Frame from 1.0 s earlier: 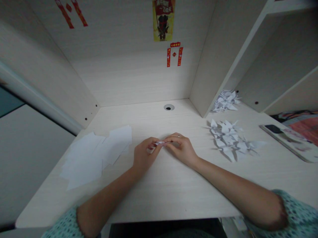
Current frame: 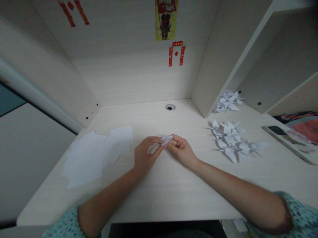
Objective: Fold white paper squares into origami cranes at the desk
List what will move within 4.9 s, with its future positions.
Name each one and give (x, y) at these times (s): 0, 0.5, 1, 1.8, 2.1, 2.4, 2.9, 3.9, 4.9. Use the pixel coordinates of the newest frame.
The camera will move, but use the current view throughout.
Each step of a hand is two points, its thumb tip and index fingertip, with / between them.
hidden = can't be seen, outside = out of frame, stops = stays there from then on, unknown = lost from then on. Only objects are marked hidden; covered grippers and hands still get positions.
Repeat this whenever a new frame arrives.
left hand: (164, 146)/(163, 143) (163, 147)/(166, 140) (163, 146)/(168, 140) (161, 142)/(158, 131) (163, 142)/(164, 139) (163, 143)/(162, 143) (165, 145)/(162, 150) stops
right hand: (164, 145)/(164, 143) (164, 146)/(164, 144) (165, 147)/(163, 144) (164, 144)/(163, 142) (166, 142)/(163, 140) (165, 142)/(164, 142) (165, 142)/(164, 141) (169, 136)/(169, 138) (167, 139)/(166, 141)

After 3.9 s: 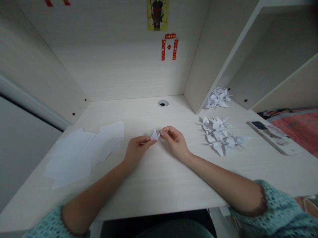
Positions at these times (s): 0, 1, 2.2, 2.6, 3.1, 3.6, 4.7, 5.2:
white origami paper crane: (155, 136) (153, 135) (151, 135) (149, 134) stops
right hand: (161, 133)/(161, 135) (158, 135)/(158, 137) (159, 135)/(159, 136) (162, 134)/(159, 127) (161, 135)/(158, 131) stops

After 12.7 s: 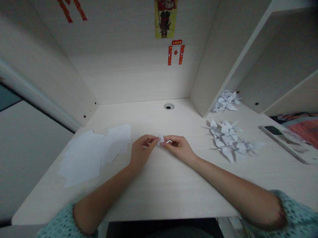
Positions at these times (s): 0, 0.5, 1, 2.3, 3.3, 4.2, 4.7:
right hand: (161, 144)/(160, 142) (161, 146)/(159, 146) (159, 148)/(160, 148) (161, 143)/(161, 145) (161, 143)/(162, 143) (164, 140)/(161, 138) (166, 137)/(165, 140)

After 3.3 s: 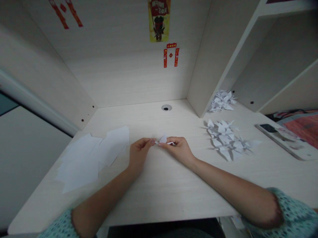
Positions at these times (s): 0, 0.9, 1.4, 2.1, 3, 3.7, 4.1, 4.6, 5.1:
white origami paper crane: (162, 140) (158, 140) (159, 142) (157, 145) (160, 145) (159, 143) (161, 146) stops
left hand: (154, 140)/(155, 142) (154, 140)/(154, 143) (155, 142)/(156, 141) (162, 147)/(158, 150) (159, 143)/(157, 152) (154, 140)/(154, 150) (158, 144)/(156, 153) (158, 143)/(156, 152) (156, 141)/(156, 152)
right hand: (159, 145)/(160, 145) (161, 141)/(159, 140) (164, 138)/(163, 141) (162, 145)/(161, 147) (162, 142)/(165, 150) (165, 139)/(166, 149) (165, 142)/(167, 150) (164, 143)/(165, 152) (164, 142)/(164, 152)

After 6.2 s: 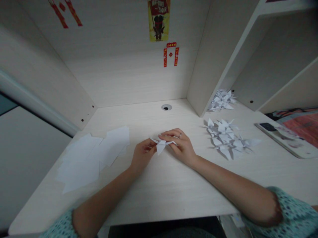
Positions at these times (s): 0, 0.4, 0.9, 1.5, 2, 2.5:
right hand: (168, 141)/(159, 137) (168, 142)/(159, 136) (167, 143)/(159, 140) (167, 144)/(167, 148) stops

